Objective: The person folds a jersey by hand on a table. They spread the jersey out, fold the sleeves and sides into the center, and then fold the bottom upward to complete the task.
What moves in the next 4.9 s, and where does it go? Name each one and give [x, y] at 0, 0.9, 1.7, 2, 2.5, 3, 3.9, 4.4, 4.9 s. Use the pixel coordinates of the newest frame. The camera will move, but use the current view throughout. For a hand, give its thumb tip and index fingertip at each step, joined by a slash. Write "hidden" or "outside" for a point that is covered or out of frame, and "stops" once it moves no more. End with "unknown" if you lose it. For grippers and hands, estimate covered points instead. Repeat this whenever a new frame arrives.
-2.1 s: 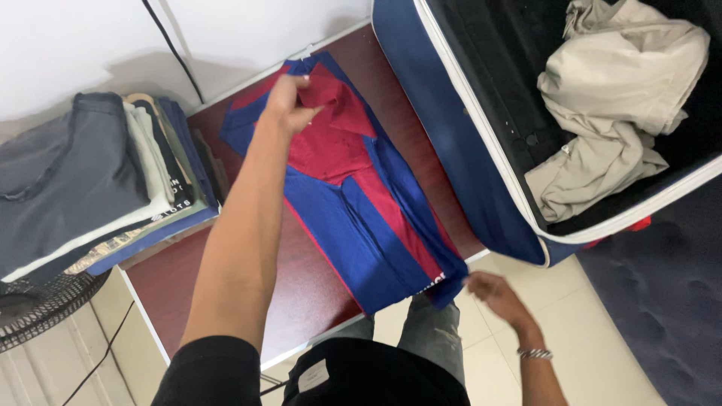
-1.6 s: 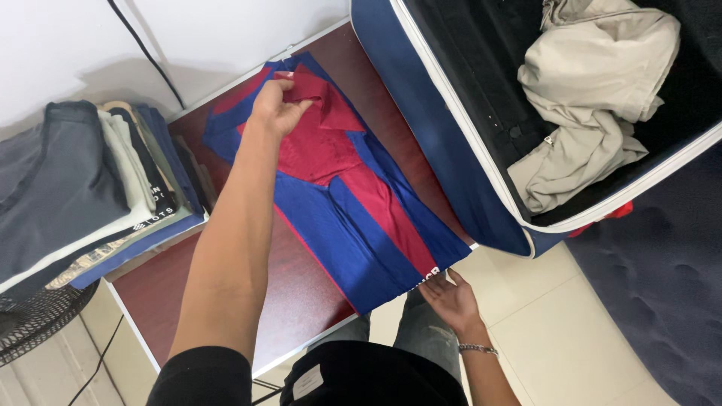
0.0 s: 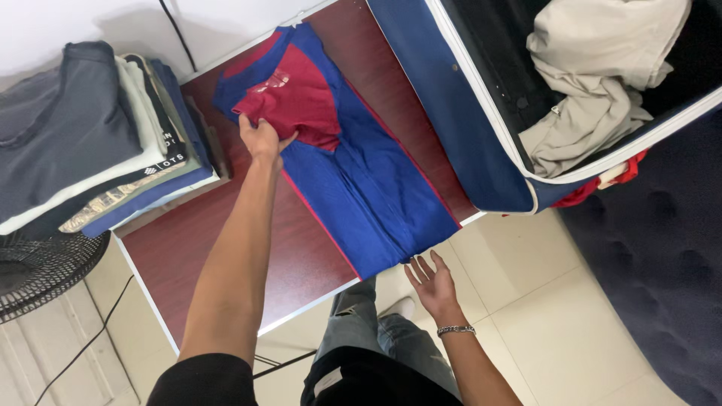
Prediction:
blue and red striped jersey: [336, 156] [333, 152] [335, 164] [333, 167] [321, 166] [319, 155] [302, 141] [331, 148] [320, 139]
left hand: [264, 118]/[248, 106] [288, 137]/[264, 139] [363, 252]/[335, 251] [338, 263]/[324, 263] [294, 190]/[273, 186] [275, 127]/[255, 125] [295, 68]/[302, 77] [331, 56]/[343, 55] [310, 36]/[331, 34]
right hand: [433, 254]/[429, 251] [403, 239]/[419, 227] [394, 243]/[395, 225] [390, 264]/[388, 247] [349, 135]/[353, 122] [327, 76]/[335, 63] [295, 88]/[297, 65] [383, 30]/[383, 19] [334, 73]/[326, 52]

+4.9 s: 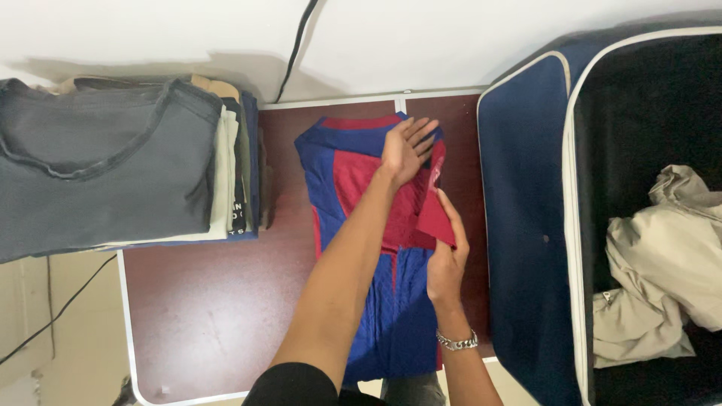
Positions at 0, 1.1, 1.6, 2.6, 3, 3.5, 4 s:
left hand: [407, 122]/[425, 121] [374, 143]/[369, 138] [349, 193]/[343, 191] [323, 196]/[315, 189] [340, 212]/[328, 204] [394, 226]/[374, 190] [395, 259]/[388, 251]
right hand: [436, 222]/[436, 194] [355, 220]/[357, 191] [427, 230]/[439, 220] [384, 272]/[386, 255] [380, 278]/[391, 249] [413, 241]/[399, 239] [398, 217]/[412, 210]

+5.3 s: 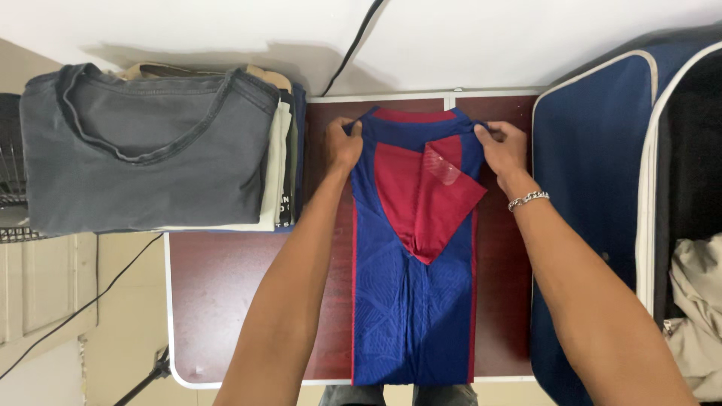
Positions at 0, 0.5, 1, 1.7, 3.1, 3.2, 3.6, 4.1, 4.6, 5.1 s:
blue and red striped jersey: [414, 239] [414, 237] [416, 244] [416, 244] [417, 233] [418, 241] [416, 274] [422, 294] [421, 243] [422, 240]
left hand: [357, 123]/[352, 124] [359, 129]/[336, 123] [413, 312]/[408, 275] [413, 336]/[410, 302] [374, 382]/[354, 362] [375, 383]/[362, 366] outside outside [356, 340]/[359, 347] [371, 350]/[367, 340]
right hand: [476, 127]/[482, 127] [476, 141]/[500, 128] [420, 294]/[424, 268] [416, 326]/[423, 297] [448, 394]/[472, 370] [448, 402]/[459, 376] outside outside [498, 351]/[484, 357] [474, 348]/[480, 342]

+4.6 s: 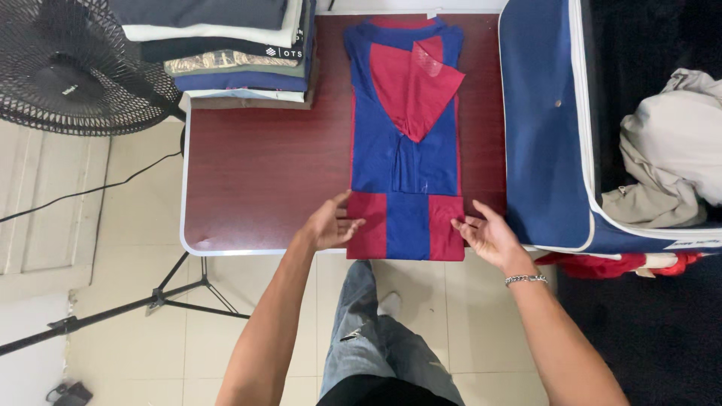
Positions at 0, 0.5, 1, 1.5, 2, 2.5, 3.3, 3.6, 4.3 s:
left hand: [347, 193]/[351, 215] [361, 200]/[357, 201] [360, 203]/[350, 207] [357, 234]/[347, 226] [345, 250]/[320, 250] [352, 251]/[341, 255] [355, 255]/[351, 259] [354, 256]/[338, 252] [353, 221]/[353, 212]
right hand: [475, 204]/[464, 219] [453, 201]/[459, 200] [456, 204]/[468, 201] [460, 247]/[471, 241] [462, 247]/[476, 247] [454, 250]/[463, 251] [454, 257]/[457, 258] [456, 263]/[475, 258] [471, 223]/[467, 219]

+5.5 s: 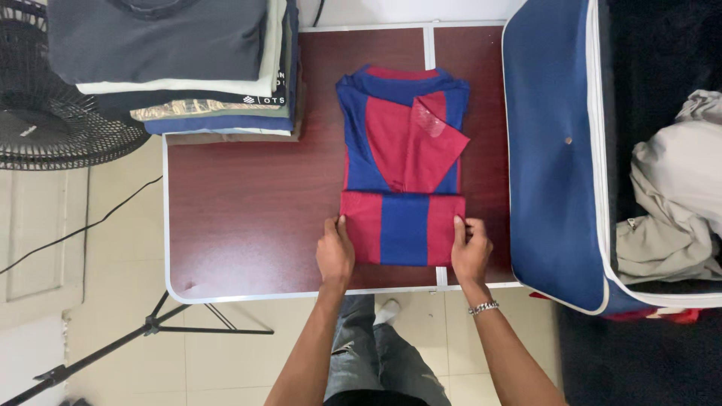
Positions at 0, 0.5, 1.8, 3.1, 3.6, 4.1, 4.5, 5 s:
blue and red striped jersey: [403, 167] [405, 184] stops
left hand: [342, 218]/[339, 221] [354, 237]/[339, 236] [349, 248]/[342, 245] [350, 254]/[344, 254] [344, 277]/[343, 267] [395, 260]/[391, 236] [396, 247]/[375, 209] [408, 234]/[400, 203]
right hand: [455, 218]/[463, 222] [451, 238]/[468, 234] [466, 253]/[477, 247] [457, 270]/[469, 259] [463, 278]/[474, 270] [409, 260]/[415, 237] [421, 237]/[435, 209] [402, 233]/[408, 202]

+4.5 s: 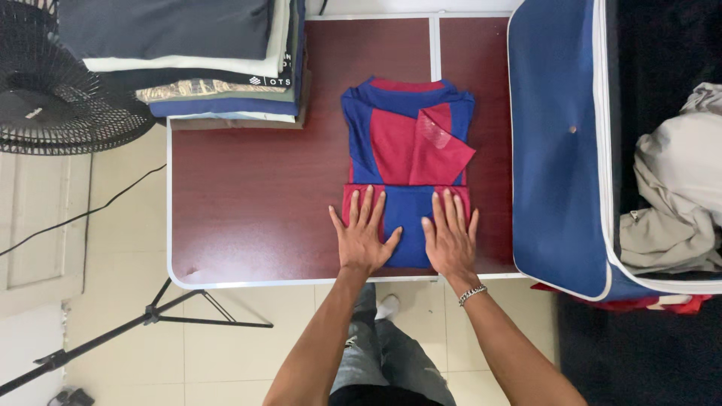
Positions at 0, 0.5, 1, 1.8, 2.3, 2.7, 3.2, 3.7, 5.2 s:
blue and red striped jersey: [407, 173] [407, 173] [407, 173] [407, 173] [407, 173] [407, 173] [407, 173] [407, 173] [404, 187]
left hand: [400, 231]/[380, 192] [413, 218]/[405, 186] [397, 208]/[391, 179] [404, 216]/[395, 185] [343, 199]/[321, 177] [403, 228]/[395, 200] [370, 229]/[355, 202] [365, 226]/[355, 200] [343, 239]/[341, 250]
right hand: [425, 221]/[439, 193] [407, 216]/[413, 186] [432, 207]/[441, 181] [406, 212]/[414, 184] [448, 208]/[466, 184] [410, 227]/[416, 200] [448, 222]/[463, 197] [455, 226]/[466, 202] [455, 249]/[455, 253]

